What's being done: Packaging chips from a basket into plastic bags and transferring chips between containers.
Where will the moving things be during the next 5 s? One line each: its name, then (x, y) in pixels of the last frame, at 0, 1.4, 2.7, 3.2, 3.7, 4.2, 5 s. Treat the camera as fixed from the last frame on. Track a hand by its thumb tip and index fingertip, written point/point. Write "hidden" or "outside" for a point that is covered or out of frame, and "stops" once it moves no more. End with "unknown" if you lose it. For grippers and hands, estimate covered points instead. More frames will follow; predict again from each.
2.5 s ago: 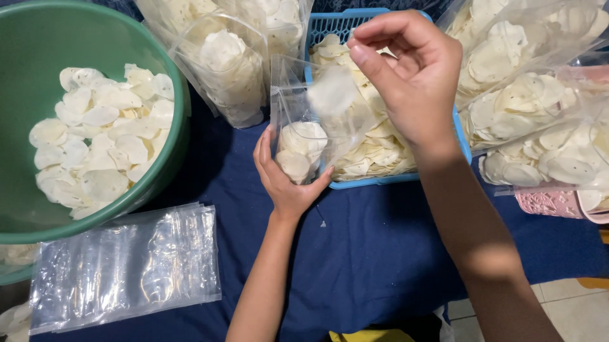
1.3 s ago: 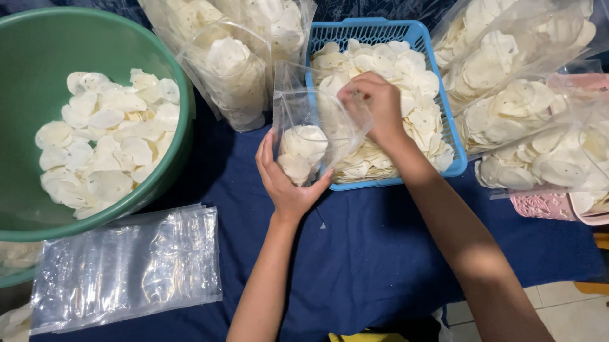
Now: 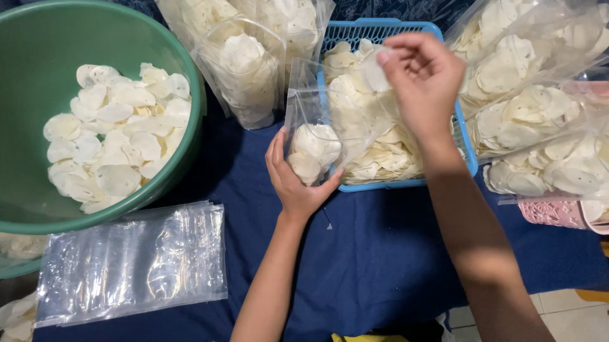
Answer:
clear zip bag partly filled with chips: (324, 131) (322, 129) (321, 129) (321, 130) (322, 130) (319, 131) (308, 146)
left hand: (341, 166)/(282, 134) (342, 165)/(280, 132) (342, 165)/(280, 132) (340, 167)/(280, 134) (339, 166)/(281, 134) (341, 167)/(278, 135) (316, 183)/(284, 143)
right hand: (384, 55)/(387, 42) (369, 120)/(364, 115) (353, 127)/(355, 119) (376, 65)/(363, 68) (360, 115)/(356, 101) (371, 59)/(381, 43) (297, 177)/(307, 143)

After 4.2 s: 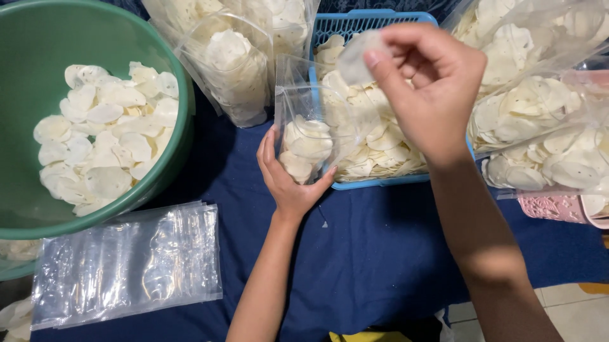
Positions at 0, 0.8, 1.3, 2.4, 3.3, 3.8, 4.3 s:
clear zip bag partly filled with chips: (314, 127) (303, 143) (306, 145) (287, 140) (287, 164) (318, 147) (319, 148)
left hand: (337, 163)/(272, 132) (312, 179)/(279, 140) (330, 172)/(243, 146) (321, 176)/(253, 143) (314, 165)/(237, 155) (342, 169)/(273, 137) (339, 171)/(280, 139)
right hand: (363, 52)/(373, 34) (292, 174)/(302, 139) (359, 197)/(334, 102) (361, 134)/(334, 120) (318, 140)/(310, 136) (376, 110)/(372, 110) (396, 108)/(397, 98)

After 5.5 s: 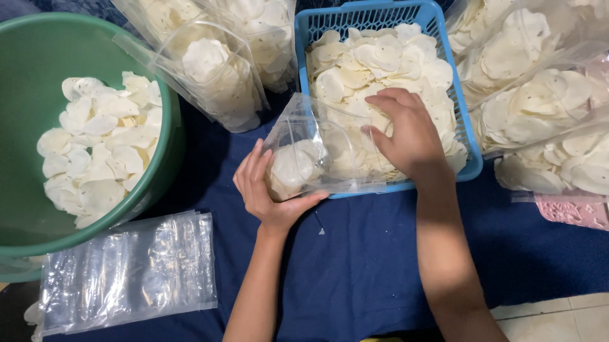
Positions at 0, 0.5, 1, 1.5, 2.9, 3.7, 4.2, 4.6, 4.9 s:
thin white chip: hidden (387, 112) (383, 109) (309, 162) hidden hidden hidden hidden hidden
right hand: (369, 130)/(367, 101) (384, 124)/(379, 105) (391, 114)/(399, 107) (387, 125)/(390, 114) (390, 152)/(377, 132) (396, 125)/(397, 114) (374, 139)/(374, 88) (391, 161)/(373, 160) (386, 144)/(383, 134)

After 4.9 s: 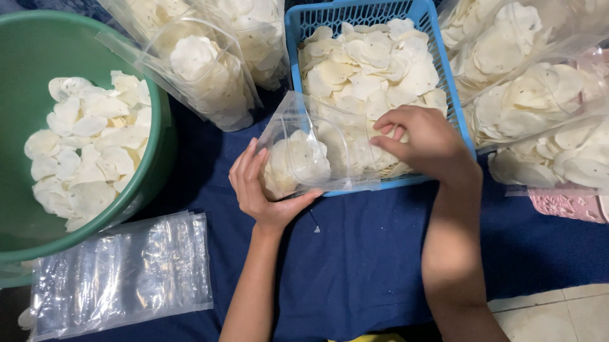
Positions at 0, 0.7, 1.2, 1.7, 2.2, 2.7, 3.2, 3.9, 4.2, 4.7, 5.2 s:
thin white chip: hidden hidden hidden hidden hidden (350, 113) (310, 157) hidden hidden hidden hidden
large round white chip: hidden hidden hidden hidden hidden hidden hidden hidden (396, 94) (319, 153) (316, 153)
right hand: (382, 141)/(378, 130) (414, 100)/(417, 88) (383, 120)/(377, 98) (398, 119)/(390, 105) (354, 118)/(350, 104) (363, 112)/(359, 109) (395, 98)/(396, 90) (361, 124)/(357, 111) (419, 80)/(432, 61) (394, 87)/(389, 70) (372, 109)/(365, 103)

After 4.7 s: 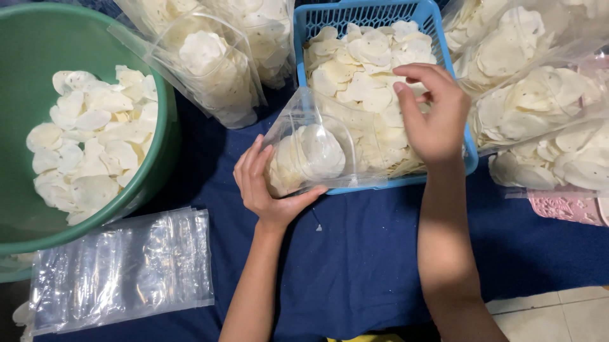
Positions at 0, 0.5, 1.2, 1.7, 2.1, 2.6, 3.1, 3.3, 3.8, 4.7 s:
thin white chip: hidden hidden hidden hidden hidden hidden (380, 103) (402, 102) (329, 153) hidden
right hand: (398, 88)/(393, 71) (375, 110)/(368, 104) (407, 117)/(394, 106) (393, 116)/(386, 112) (374, 131)/(355, 119) (390, 125)/(383, 109) (389, 107)/(378, 103) (424, 99)/(435, 74) (380, 116)/(375, 97) (405, 116)/(417, 93)

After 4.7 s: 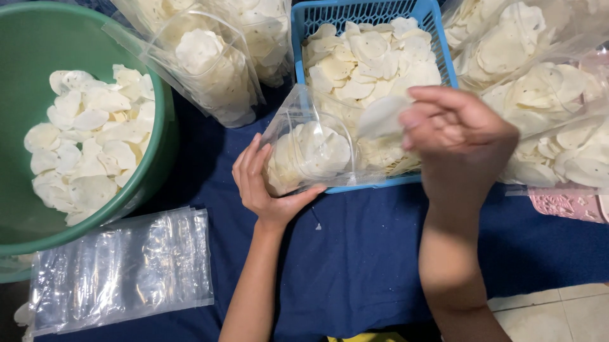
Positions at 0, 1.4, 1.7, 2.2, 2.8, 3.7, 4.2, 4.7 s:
clear zip bag partly filled with chips: (313, 146) (311, 148) (263, 143) (275, 144) (288, 168) (286, 162) (287, 162) (284, 146)
left hand: (329, 178)/(269, 146) (328, 179)/(268, 147) (293, 186)/(238, 152) (308, 193)/(245, 148) (323, 194)/(255, 146) (320, 192)/(255, 148) (321, 192)/(258, 149) (313, 178)/(245, 148)
right hand: (404, 114)/(415, 91) (365, 146)/(345, 130) (360, 133)/(341, 107) (339, 144)/(307, 134) (308, 174)/(314, 162) (295, 174)/(290, 194) (304, 187)/(310, 199) (357, 130)/(371, 119)

